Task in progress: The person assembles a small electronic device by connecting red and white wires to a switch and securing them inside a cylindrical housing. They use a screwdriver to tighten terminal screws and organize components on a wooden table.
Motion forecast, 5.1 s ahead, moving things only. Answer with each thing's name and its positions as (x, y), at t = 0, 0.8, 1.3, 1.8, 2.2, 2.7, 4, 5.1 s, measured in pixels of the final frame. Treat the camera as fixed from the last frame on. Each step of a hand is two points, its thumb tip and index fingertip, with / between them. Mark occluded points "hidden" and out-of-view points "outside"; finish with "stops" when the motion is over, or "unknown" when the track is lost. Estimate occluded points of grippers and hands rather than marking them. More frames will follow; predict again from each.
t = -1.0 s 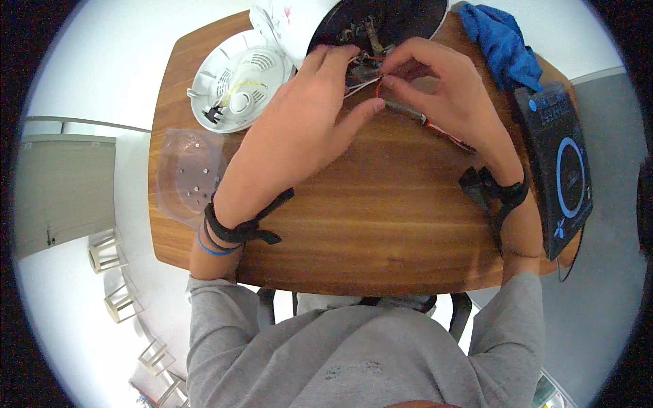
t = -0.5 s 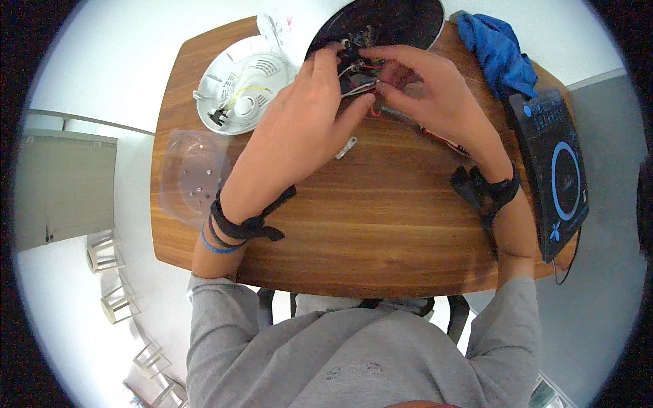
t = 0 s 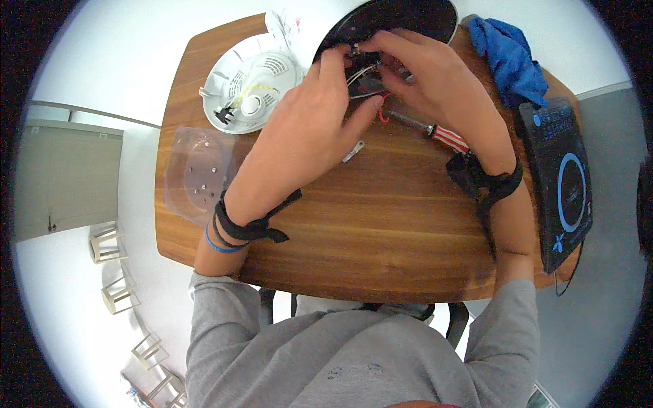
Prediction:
white floral cooker housing: (357, 29) (359, 34) (360, 38) (363, 40) stops
switch with red and white wires: (364, 67) (370, 71) (371, 75) (369, 79) (370, 79) (372, 76) stops
left hand: (373, 101)/(349, 54) (359, 79)/(354, 58) (362, 83)/(361, 64) (363, 86)/(361, 73) (365, 86)/(361, 73) (366, 86)/(361, 75) (369, 86)/(363, 76) (370, 88)/(367, 78)
right hand: (383, 74)/(367, 46) (386, 75)/(385, 58) (386, 74)/(384, 62) (383, 83)/(377, 70) (383, 83)/(378, 70) (384, 81)/(383, 68) (387, 86)/(388, 73) (388, 89)/(390, 79)

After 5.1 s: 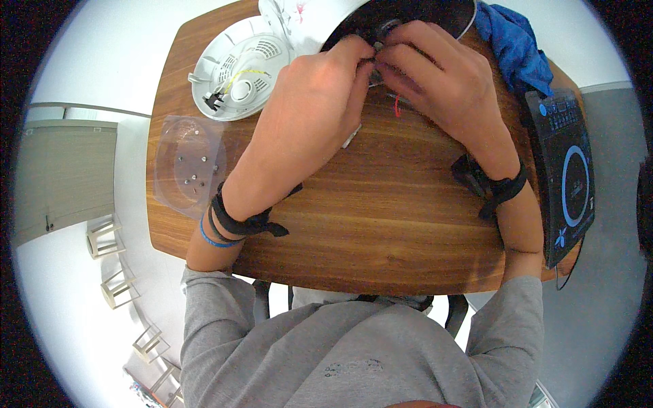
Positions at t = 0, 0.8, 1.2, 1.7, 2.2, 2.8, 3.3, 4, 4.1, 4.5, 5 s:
red and white handled screwdriver: (437, 119) (437, 119) (437, 119) (449, 123) (454, 124) (451, 119) (448, 120) (450, 116) (451, 115) (450, 115) (453, 110)
switch with red and white wires: (374, 59) (377, 59) (382, 64) stops
right hand: (389, 71)/(392, 59) (389, 71)/(395, 60) (433, 74)/(430, 43) (464, 133)/(460, 114) (462, 151)/(472, 124) (458, 145)/(468, 117) (453, 146)/(467, 120) (453, 124)/(469, 104) (456, 125)/(467, 107) (452, 123)/(463, 103) (450, 123)/(467, 102)

